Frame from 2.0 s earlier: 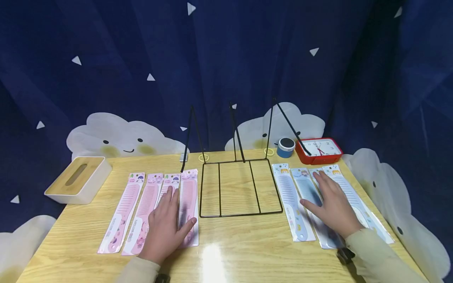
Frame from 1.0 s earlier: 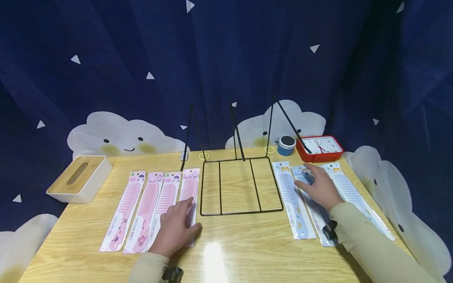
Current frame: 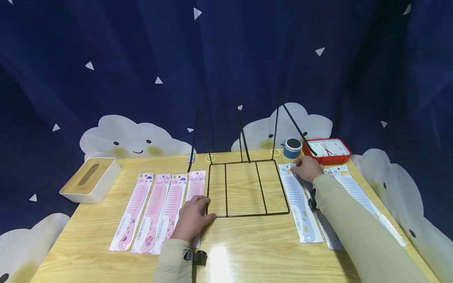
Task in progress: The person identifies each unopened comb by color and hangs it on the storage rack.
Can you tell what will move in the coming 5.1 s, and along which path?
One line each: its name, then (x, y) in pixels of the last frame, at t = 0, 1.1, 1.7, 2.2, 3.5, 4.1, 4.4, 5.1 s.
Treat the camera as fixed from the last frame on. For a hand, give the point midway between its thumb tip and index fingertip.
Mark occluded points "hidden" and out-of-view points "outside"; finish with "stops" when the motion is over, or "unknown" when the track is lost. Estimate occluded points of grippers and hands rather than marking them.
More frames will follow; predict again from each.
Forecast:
packaged light blue wide-tooth comb: (299, 202) (292, 203) (276, 206) (260, 210) (248, 187) (245, 172) (244, 165) (242, 151)
right hand: (294, 168) (292, 156) (278, 161) (265, 166) (255, 150) (252, 136) (250, 129) (247, 116)

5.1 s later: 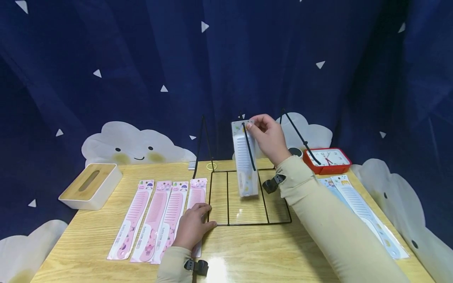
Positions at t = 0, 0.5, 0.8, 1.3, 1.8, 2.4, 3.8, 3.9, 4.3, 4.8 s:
packaged light blue wide-tooth comb: (245, 158) (240, 147) stops
packaged blue fine-tooth comb: (329, 207) (329, 207) (329, 207) (329, 207) (329, 207) (329, 207) (326, 214) (325, 214) (322, 217) hidden
right hand: (250, 123) (249, 118) (250, 121) (261, 131) (283, 150) (305, 167) (312, 172) (311, 171) (303, 168) (290, 169)

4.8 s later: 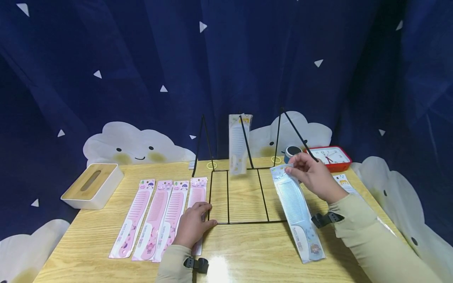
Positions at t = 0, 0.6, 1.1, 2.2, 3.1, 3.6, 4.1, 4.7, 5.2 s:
packaged blue fine-tooth comb: (297, 211) (277, 212) (264, 215) (249, 186) (244, 162) (244, 157) (241, 152) stops
right hand: (289, 167) (278, 169) (269, 173) (255, 150) (249, 129) (250, 127) (264, 139) (292, 159) (312, 167)

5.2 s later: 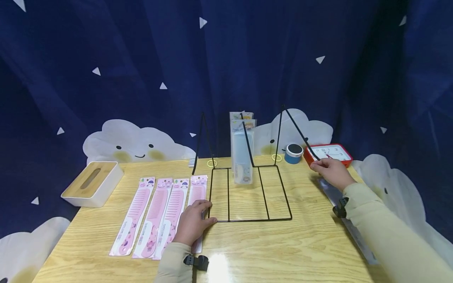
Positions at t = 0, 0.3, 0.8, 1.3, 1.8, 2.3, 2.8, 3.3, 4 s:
packaged light blue wide-tooth comb: (364, 207) (364, 207) (364, 207) (355, 199) (354, 199) (335, 204) (301, 205) (276, 210) (263, 208)
right hand: (312, 165) (321, 173) (341, 176) (349, 180) (341, 169) (319, 164) (289, 165) (268, 173) (260, 168)

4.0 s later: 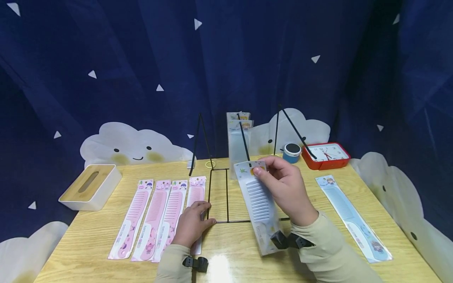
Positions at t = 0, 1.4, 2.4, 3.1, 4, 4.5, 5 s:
packaged light blue wide-tooth comb: (259, 208) (244, 173) (240, 161) stops
packaged blue fine-tooth comb: (352, 216) (352, 216) (352, 216) (352, 216) (342, 210) (329, 214) (307, 215)
right hand: (257, 168) (249, 141) (271, 152) (312, 166) (332, 179) (315, 170) (296, 168)

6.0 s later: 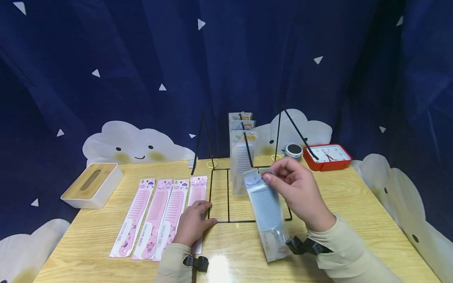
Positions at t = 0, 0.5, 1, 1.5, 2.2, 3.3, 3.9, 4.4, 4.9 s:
packaged blue fine-tooth comb: (268, 213) (257, 209) (253, 190) (248, 174) stops
packaged pink comb: (197, 194) (197, 194) (197, 194) (197, 194) (197, 194) (197, 194) (208, 212) (207, 216) (235, 211)
left hand: (216, 213) (216, 212) (216, 213) (216, 212) (217, 214) (198, 179) (201, 183) (201, 179) (194, 173)
right hand: (269, 174) (263, 169) (259, 159) (258, 150) (281, 195) (285, 209) stops

